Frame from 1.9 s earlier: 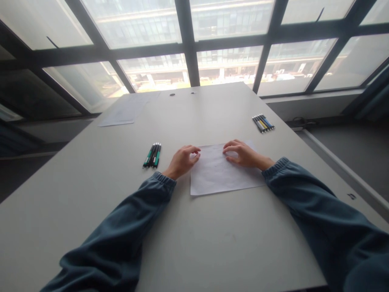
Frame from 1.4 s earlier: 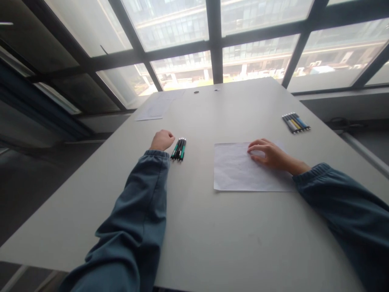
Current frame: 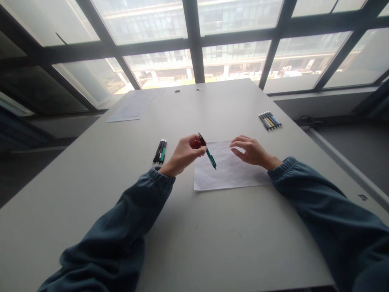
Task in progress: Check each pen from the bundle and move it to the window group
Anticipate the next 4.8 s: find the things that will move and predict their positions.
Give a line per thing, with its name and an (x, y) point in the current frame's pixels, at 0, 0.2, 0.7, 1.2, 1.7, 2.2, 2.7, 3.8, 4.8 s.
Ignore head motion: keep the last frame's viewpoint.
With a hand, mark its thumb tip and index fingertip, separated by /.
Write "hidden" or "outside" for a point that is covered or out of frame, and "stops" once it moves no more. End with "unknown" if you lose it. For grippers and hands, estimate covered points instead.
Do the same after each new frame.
green pen with black grip: (208, 152) (217, 152) (224, 146) stops
left hand: (208, 149)/(207, 146) (215, 153)/(213, 149) (212, 149)/(210, 146) stops
right hand: (232, 150)/(229, 150) (234, 146)/(231, 149) (236, 147)/(232, 144) (239, 145)/(237, 142) (240, 143)/(240, 142) stops

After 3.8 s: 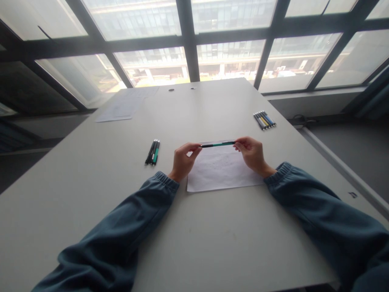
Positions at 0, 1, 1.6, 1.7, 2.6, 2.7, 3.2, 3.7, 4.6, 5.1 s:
left hand: (202, 149)/(202, 146) (202, 149)/(202, 147) (202, 148)/(202, 148) (202, 148)/(202, 148) (202, 148)/(203, 150) (203, 148)/(202, 150) (203, 147)/(202, 151) (203, 147)/(202, 152) stops

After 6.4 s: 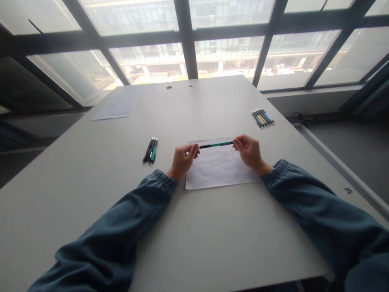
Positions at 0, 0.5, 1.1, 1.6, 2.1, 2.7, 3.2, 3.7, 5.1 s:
left hand: (199, 144)/(199, 156) (199, 144)/(198, 156) (200, 145)/(199, 157) (200, 147)/(200, 148) (201, 149)/(197, 159) (200, 148)/(192, 160) (198, 145)/(193, 160) (204, 149)/(201, 140) (207, 150)/(204, 156)
right hand: (234, 140)/(233, 145) (234, 139)/(234, 145) (235, 138)/(231, 142) (227, 145)/(227, 146) (226, 147)/(226, 148) (226, 150)/(224, 148) (226, 150)/(223, 147) (230, 144)/(227, 145) (224, 150)/(224, 150)

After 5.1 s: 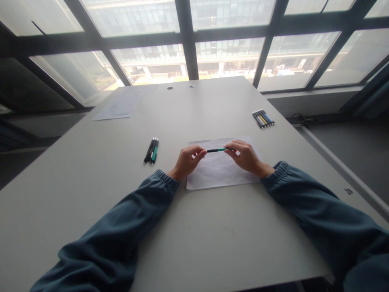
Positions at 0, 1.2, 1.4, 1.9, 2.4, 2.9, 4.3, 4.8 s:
green pen with black grip: (221, 150) (221, 150) (221, 151) (221, 152) (221, 152) (223, 150) (229, 144) (228, 150)
left hand: (208, 151)/(205, 157) (206, 151)/(205, 151) (206, 151)/(205, 153) (207, 151)/(203, 159) (205, 149)/(205, 159) (208, 153)/(210, 149) (203, 146)/(203, 146) (208, 152)/(209, 152)
right hand: (225, 151)/(224, 151) (226, 150)/(224, 151) (226, 152)/(224, 151) (224, 155)/(221, 152) (225, 154)/(223, 154) (225, 151)/(224, 151) (232, 145)/(230, 146) (229, 150)/(228, 150)

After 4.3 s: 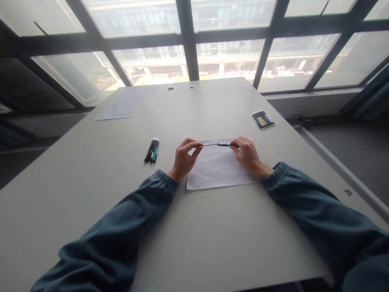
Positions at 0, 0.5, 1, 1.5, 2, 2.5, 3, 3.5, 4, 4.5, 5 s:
green pen with black grip: (229, 145) (228, 150) (226, 153) stops
thin ink refill: (210, 145) (215, 152) (216, 153) (217, 153) (223, 148) (221, 154) (220, 157) stops
left hand: (203, 146)/(203, 147) (208, 153)/(209, 153) (208, 153)/(209, 153) (210, 155)/(209, 153) (204, 149)/(204, 150) (208, 158)/(209, 158) (203, 150)/(205, 150) (204, 158)/(203, 156) (200, 158)/(204, 153) (199, 150)/(200, 149) (202, 152)/(203, 152)
right hand: (232, 146)/(230, 147) (229, 151)/(228, 151) (229, 146)/(226, 146) (223, 154)/(223, 157) (229, 149)/(230, 153) (226, 154)/(228, 157) (225, 155)/(227, 158) (225, 153)/(227, 157) (225, 151)/(227, 156) (232, 144)/(228, 145) (234, 143)/(229, 143)

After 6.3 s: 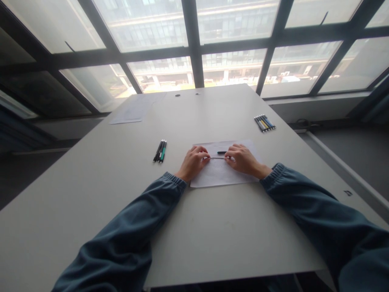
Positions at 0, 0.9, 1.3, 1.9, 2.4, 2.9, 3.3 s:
thin ink refill: (220, 158) (219, 150) (219, 151) (220, 154) (221, 155) (224, 148) (225, 148)
left hand: (209, 159)/(211, 159) (207, 151)/(206, 152) (207, 151)/(207, 153) (211, 154)/(210, 154) (212, 156)/(212, 156) (209, 154)/(206, 152) (210, 158)/(204, 157)
right hand: (226, 158)/(226, 160) (229, 150)/(229, 153) (228, 151)/(229, 154) (225, 155)/(225, 157) (225, 156)/(224, 158) (230, 149)/(228, 152) (229, 149)/(228, 152)

